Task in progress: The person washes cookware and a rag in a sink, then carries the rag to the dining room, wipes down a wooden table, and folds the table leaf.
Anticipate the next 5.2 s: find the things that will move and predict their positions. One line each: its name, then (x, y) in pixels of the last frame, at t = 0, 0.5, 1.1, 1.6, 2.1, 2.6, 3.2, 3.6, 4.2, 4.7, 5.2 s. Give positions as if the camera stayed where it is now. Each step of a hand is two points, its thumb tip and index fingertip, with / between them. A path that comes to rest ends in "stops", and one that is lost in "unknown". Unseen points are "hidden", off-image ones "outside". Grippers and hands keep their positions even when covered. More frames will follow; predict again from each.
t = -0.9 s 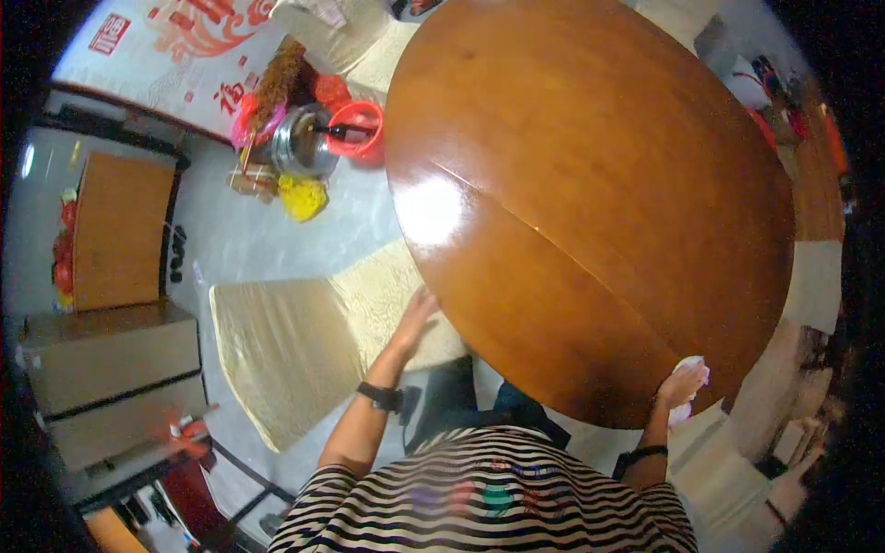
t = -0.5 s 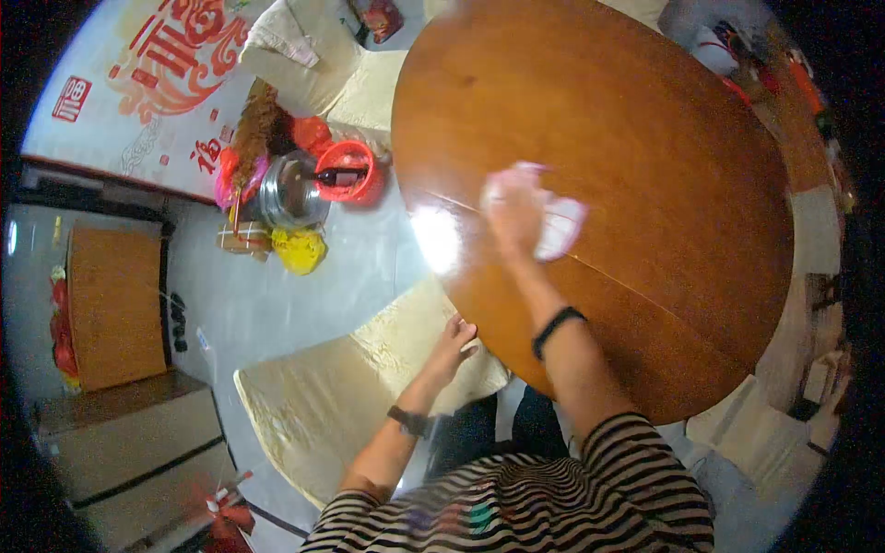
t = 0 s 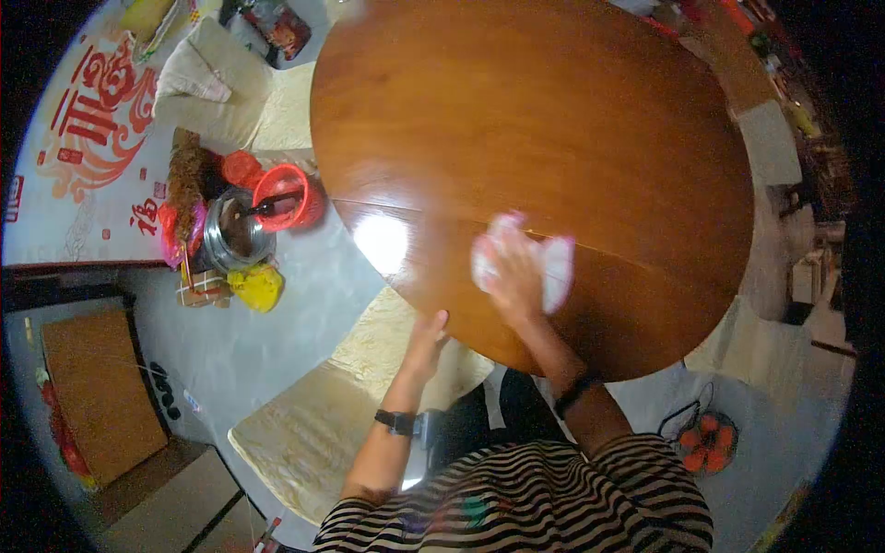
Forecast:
pink and white rag: (528, 265) (690, 336) (644, 389) (654, 363) (654, 374) (643, 359) (649, 340) (649, 334) (647, 313) (650, 296) (656, 291)
curved wooden table leaf: (509, 307) (567, 307) (570, 313) (569, 315) (562, 328) (563, 303) (567, 295) (575, 288) (587, 276) (584, 266) (576, 264)
left hand: (443, 313)/(435, 296) (433, 302)/(437, 292) (426, 294)/(434, 283) (431, 292)/(431, 277) (425, 304)/(429, 294) (409, 283)/(428, 274) (403, 257)/(435, 247) (416, 251)/(439, 243) (438, 242)/(451, 231) (470, 231)/(477, 219) (471, 259)/(483, 252)
right hand: (492, 276)/(493, 244) (692, 323)/(698, 316) (662, 369)/(656, 360) (671, 351)/(662, 344) (668, 363)/(666, 357) (665, 350)/(657, 342) (671, 330)/(662, 315) (675, 326)/(664, 312) (676, 309)/(667, 297) (678, 291)/(670, 282) (681, 282)/(671, 266)

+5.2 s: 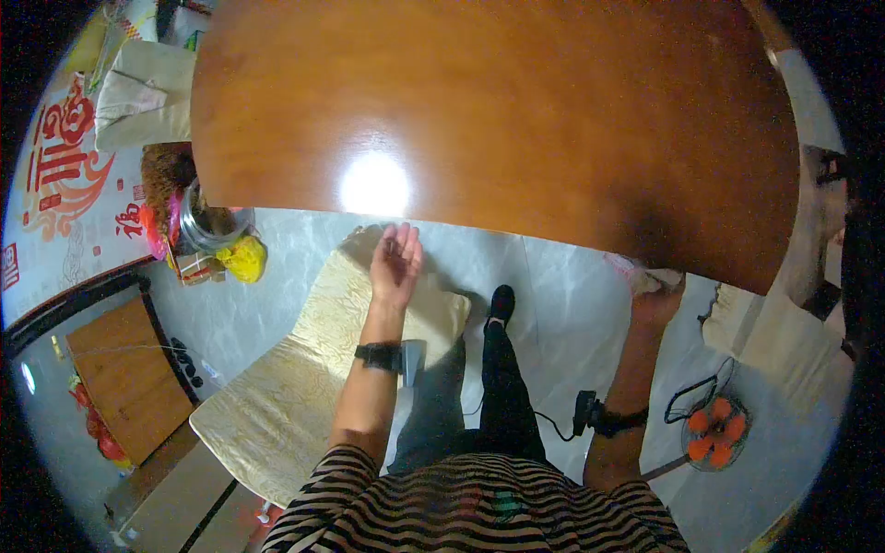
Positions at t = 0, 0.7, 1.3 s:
pink and white rag: (646, 276) (636, 289) (661, 355)
curved wooden table leaf: (527, 232) (526, 225) (502, 242)
left hand: (378, 235)/(397, 224) (408, 209)/(441, 199) (419, 244)/(434, 250)
right hand: (685, 269)/(672, 242) (684, 286)/(671, 263) (672, 335)/(677, 329)

